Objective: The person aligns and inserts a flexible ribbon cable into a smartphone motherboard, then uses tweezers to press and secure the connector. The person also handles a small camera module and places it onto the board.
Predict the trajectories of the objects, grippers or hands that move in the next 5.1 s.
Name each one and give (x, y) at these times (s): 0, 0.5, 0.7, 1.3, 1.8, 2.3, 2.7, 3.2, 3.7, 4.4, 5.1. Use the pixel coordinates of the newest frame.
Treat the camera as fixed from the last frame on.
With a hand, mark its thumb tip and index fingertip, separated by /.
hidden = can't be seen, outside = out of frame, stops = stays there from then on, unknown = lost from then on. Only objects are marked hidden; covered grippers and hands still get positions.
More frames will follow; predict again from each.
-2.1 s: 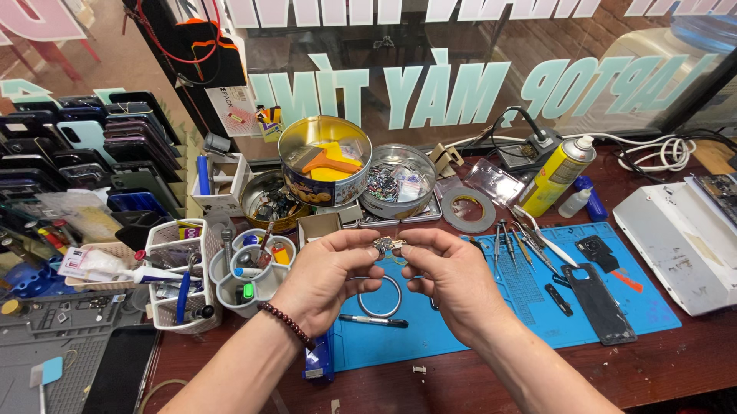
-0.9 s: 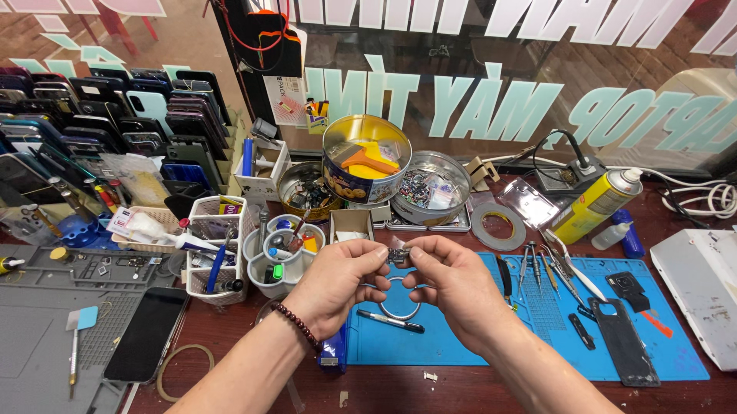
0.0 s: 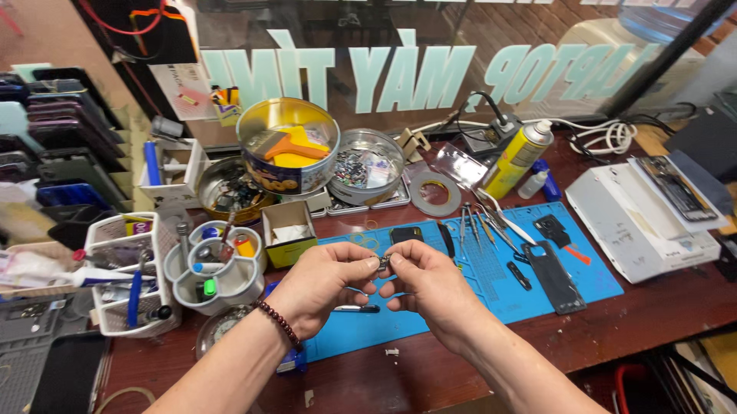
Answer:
small phone circuit board: (383, 263) (445, 273) (484, 286) (565, 268) (565, 243) (584, 230) (580, 230) (590, 228) (577, 239) (587, 228) (582, 221)
left hand: (372, 261)/(375, 263) (439, 271)/(436, 275) (474, 289)/(470, 295) (559, 260)/(558, 267) (563, 248)/(557, 248) (576, 227)/(571, 226) (567, 228)/(564, 229) (573, 221)/(570, 223) (569, 237)/(551, 227) (581, 225)/(570, 224) (566, 222)/(576, 226)
right hand: (393, 256)/(384, 261) (459, 271)/(448, 274) (497, 284)/(485, 289) (578, 262)/(561, 263) (583, 247)/(566, 240) (606, 233)/(594, 230) (600, 224)/(585, 221) (610, 235)/(581, 214) (595, 239)/(582, 237) (601, 231)/(594, 229) (602, 229)/(586, 217)

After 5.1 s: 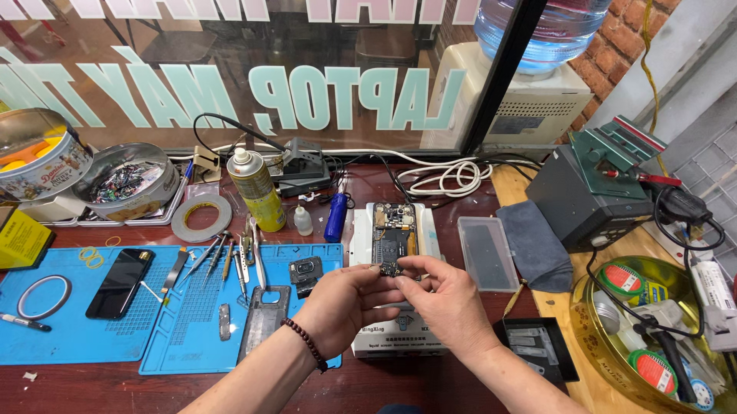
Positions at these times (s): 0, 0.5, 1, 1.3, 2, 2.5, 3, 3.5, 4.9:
small phone circuit board: (390, 269) (388, 270) (390, 272) (390, 275) (401, 281) (406, 299) (398, 289) (397, 287) (400, 282)
left hand: (373, 267)/(389, 274) (371, 270)/(392, 275) (373, 273)/(398, 276) (373, 274)/(397, 279) (387, 282)/(407, 291) (395, 300)/(407, 310) (372, 281)/(381, 274) (389, 296)/(383, 286) (384, 282)/(386, 277)
right hand: (400, 282)/(398, 265) (403, 278)/(399, 266) (405, 277)/(401, 269) (406, 280)/(403, 274) (403, 287)/(411, 283) (412, 307)/(419, 298) (407, 300)/(415, 292) (404, 295)/(411, 285) (412, 286)/(413, 285)

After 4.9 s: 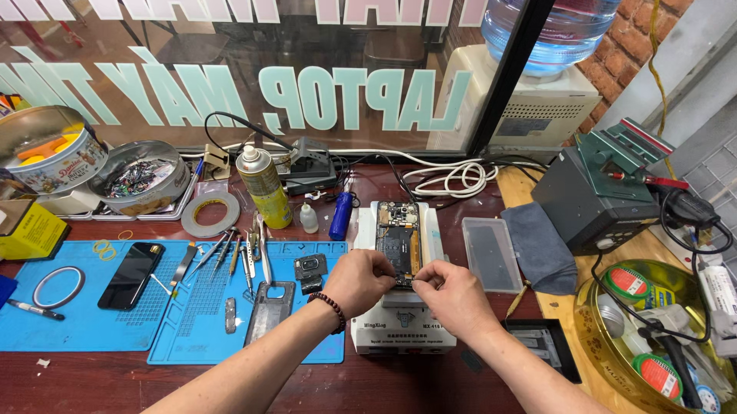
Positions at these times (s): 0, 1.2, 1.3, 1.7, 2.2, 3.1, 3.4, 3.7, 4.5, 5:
left hand: (388, 281)/(390, 276) (388, 290)/(394, 280) (390, 290)/(395, 281) (399, 287)/(398, 281) (400, 286)/(406, 281) (397, 289)/(402, 286) (395, 287)/(396, 280) stops

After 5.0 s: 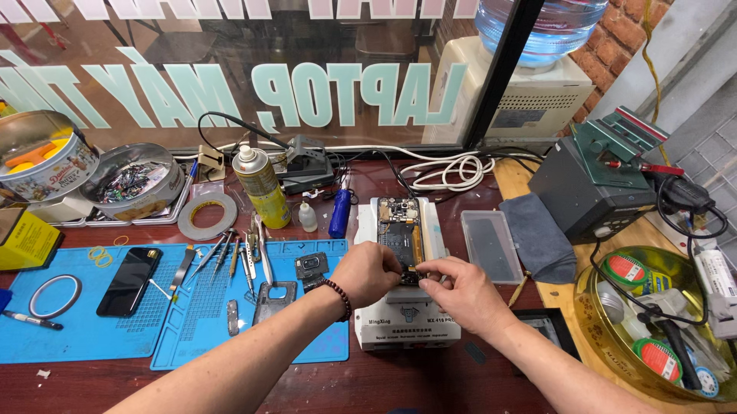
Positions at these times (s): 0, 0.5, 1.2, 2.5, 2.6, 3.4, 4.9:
small phone circuit board: (411, 277) (410, 279) (412, 277) (404, 278) (405, 278) (387, 277) (397, 264)
left hand: (394, 277)/(397, 273) (395, 286)/(398, 277) (397, 285)/(395, 278) (390, 275)/(385, 273) (390, 272)/(385, 271) (375, 260)/(370, 254) (275, 244)/(258, 251)
right hand: (424, 286)/(417, 271) (425, 287)/(417, 274) (429, 279)/(423, 263) (472, 266)/(468, 260) (458, 252)/(452, 246) (374, 251)/(367, 254) (407, 255)/(403, 262)

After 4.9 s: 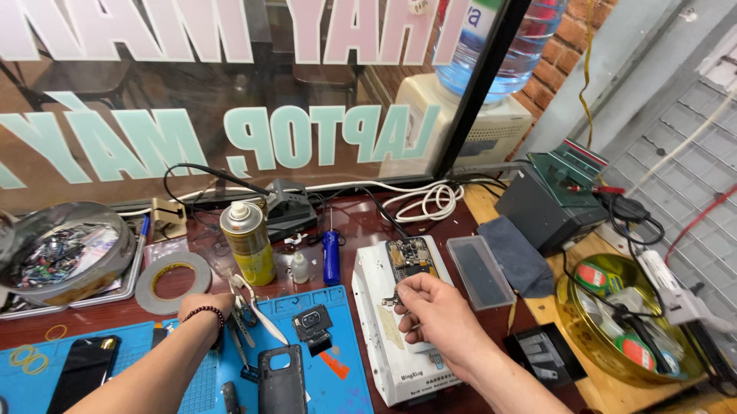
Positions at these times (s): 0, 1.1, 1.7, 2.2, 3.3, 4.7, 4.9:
small phone circuit board: (391, 301) hidden (403, 317) stops
metal tweezers: hidden (420, 288) (447, 303) (434, 319) (425, 312) (426, 305) (427, 305)
left hand: (237, 295)/(216, 306) (401, 277)/(396, 283) (390, 322)/(389, 314) (387, 323)/(383, 319) (385, 315)/(383, 309) stops
right hand: (401, 291)/(395, 297) (402, 278)/(394, 281) (437, 308)/(430, 298) (431, 328)/(417, 306) (428, 319)/(415, 303) (413, 314)/(415, 307) (414, 316)/(414, 310)

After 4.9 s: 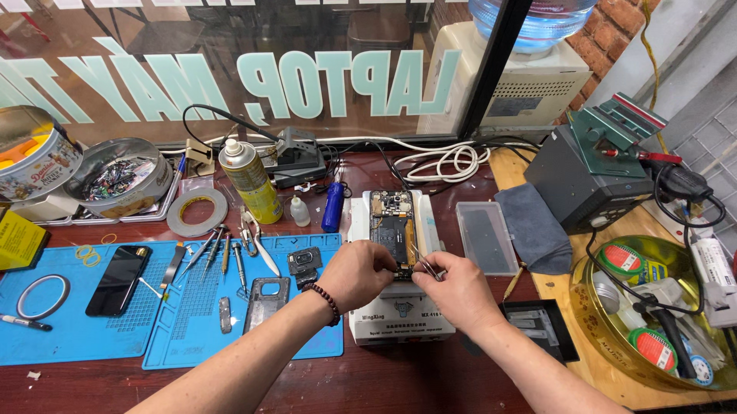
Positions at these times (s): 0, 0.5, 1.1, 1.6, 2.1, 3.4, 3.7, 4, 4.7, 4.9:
metal tweezers: (426, 266) (424, 259) (415, 256) (413, 256) (418, 267) (420, 255) (421, 256) (427, 266) stops

